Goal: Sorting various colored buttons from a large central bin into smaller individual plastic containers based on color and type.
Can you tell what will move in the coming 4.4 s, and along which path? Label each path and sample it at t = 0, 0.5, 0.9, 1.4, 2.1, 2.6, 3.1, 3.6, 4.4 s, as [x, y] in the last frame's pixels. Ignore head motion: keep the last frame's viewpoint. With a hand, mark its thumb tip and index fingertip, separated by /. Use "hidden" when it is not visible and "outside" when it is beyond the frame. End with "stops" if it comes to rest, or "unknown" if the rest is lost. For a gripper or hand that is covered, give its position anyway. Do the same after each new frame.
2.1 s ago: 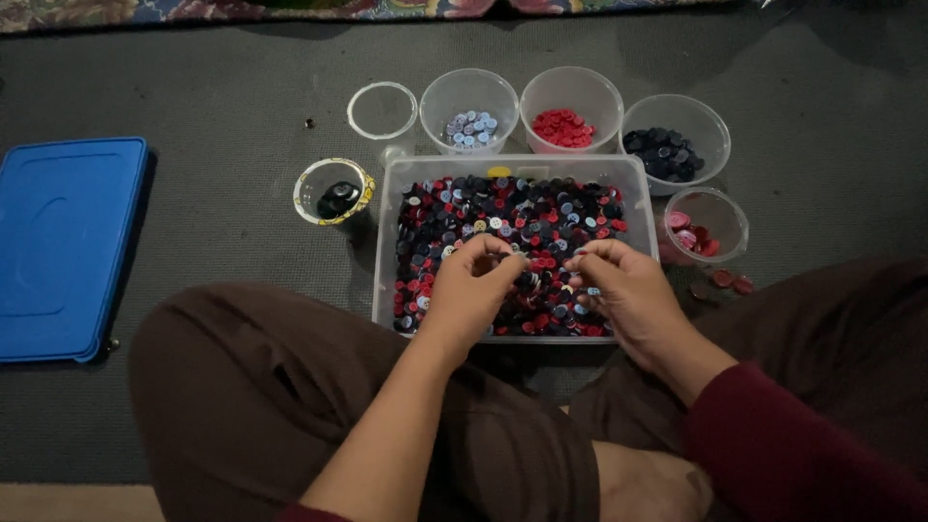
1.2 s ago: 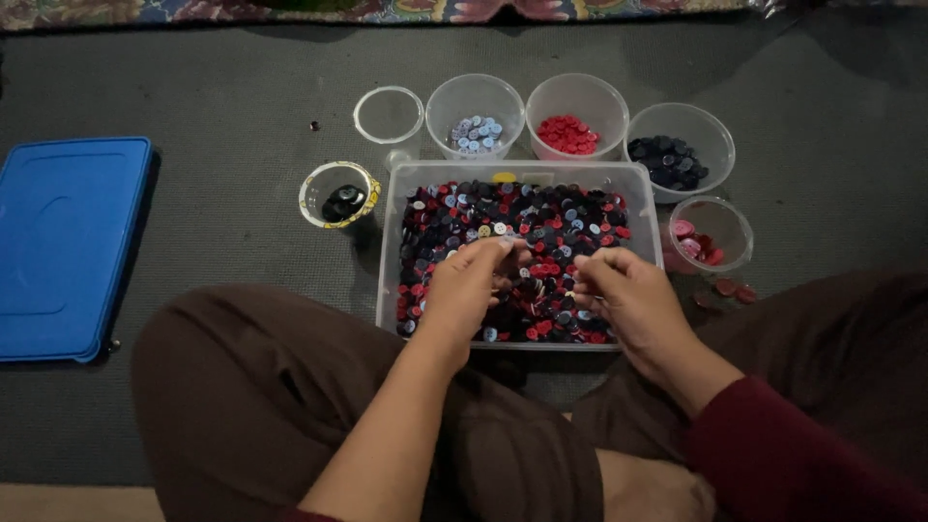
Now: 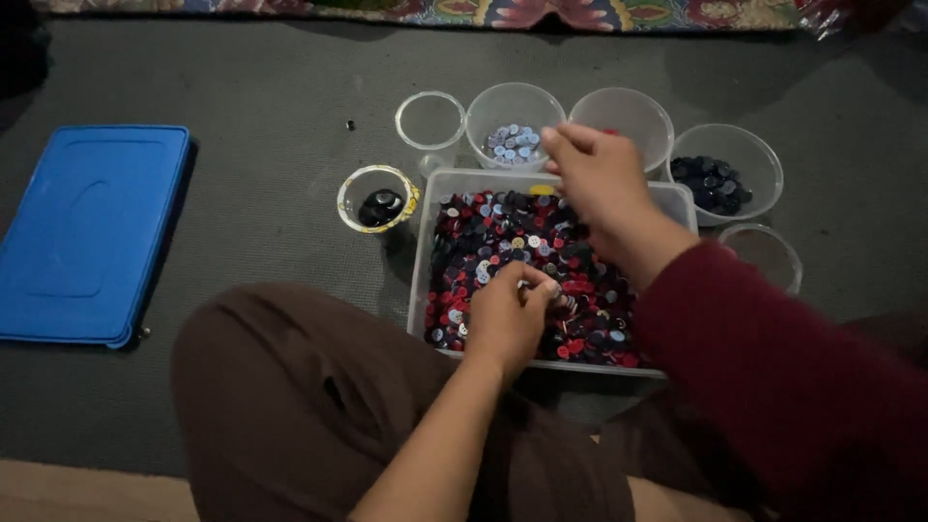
light blue button: [555, 289] [523, 231] hidden hidden hidden hidden hidden hidden hidden
light blue button: hidden hidden hidden hidden [579, 279] [585, 287] [542, 245] hidden hidden
left hand: [553, 291]/[553, 290] [528, 233]/[524, 241] [544, 272]/[533, 264] [555, 300]/[552, 299] [579, 285]/[578, 280] [583, 285]/[581, 275] [541, 236]/[540, 249] [550, 310]/[545, 297] [576, 278]/[581, 266]
right hand: [546, 129]/[559, 131] [576, 306]/[571, 285] [573, 317]/[578, 290] [584, 313]/[582, 302] [622, 280]/[630, 265] [619, 289]/[623, 264] [618, 307]/[615, 283] [584, 318]/[585, 287] [602, 279]/[617, 265]

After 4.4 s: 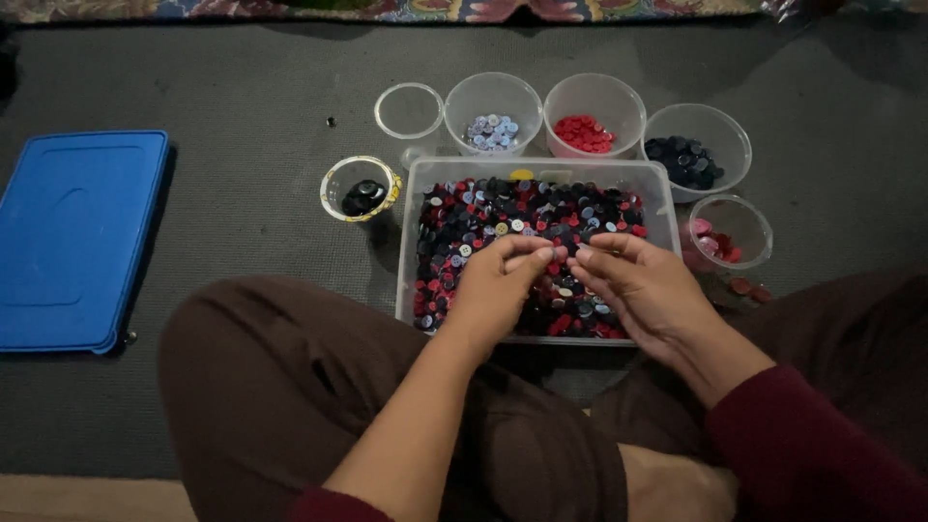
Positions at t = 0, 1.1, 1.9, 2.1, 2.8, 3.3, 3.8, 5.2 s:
red button: hidden hidden hidden [561, 259] [580, 237] hidden hidden hidden
left hand: [553, 253]/[558, 243] [533, 270]/[522, 259] [539, 277]/[541, 276] [544, 262]/[547, 252] [533, 255]/[531, 252] [559, 246]/[560, 249] [596, 219]/[580, 203] [537, 256]/[539, 248]
right hand: [577, 252]/[591, 239] [674, 171]/[666, 170] [548, 279]/[548, 261] [571, 258]/[578, 238] [593, 234]/[601, 226] [638, 186]/[627, 187] [581, 272]/[581, 249] [590, 255]/[601, 233]

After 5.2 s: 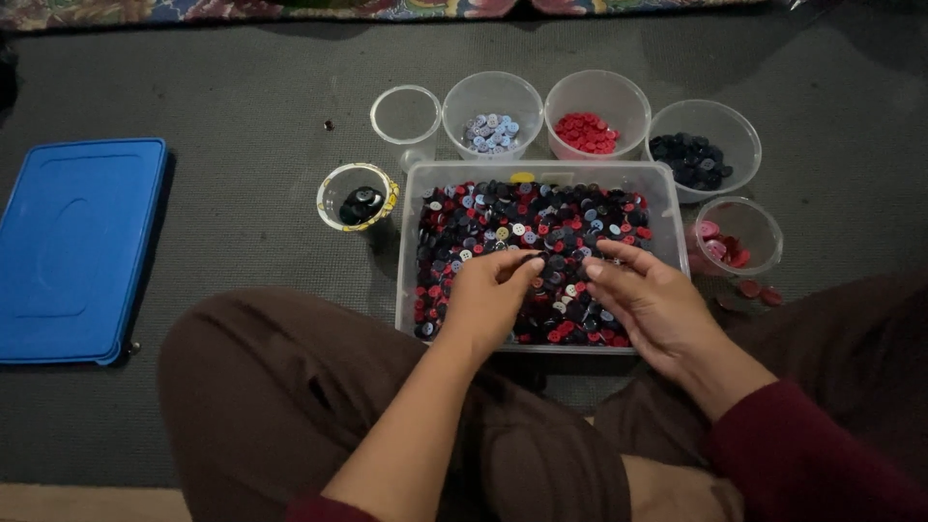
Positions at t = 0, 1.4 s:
left hand: [538, 265]/[540, 256] [572, 299]/[564, 285]
right hand: [592, 264]/[604, 239] [614, 310]/[615, 298]

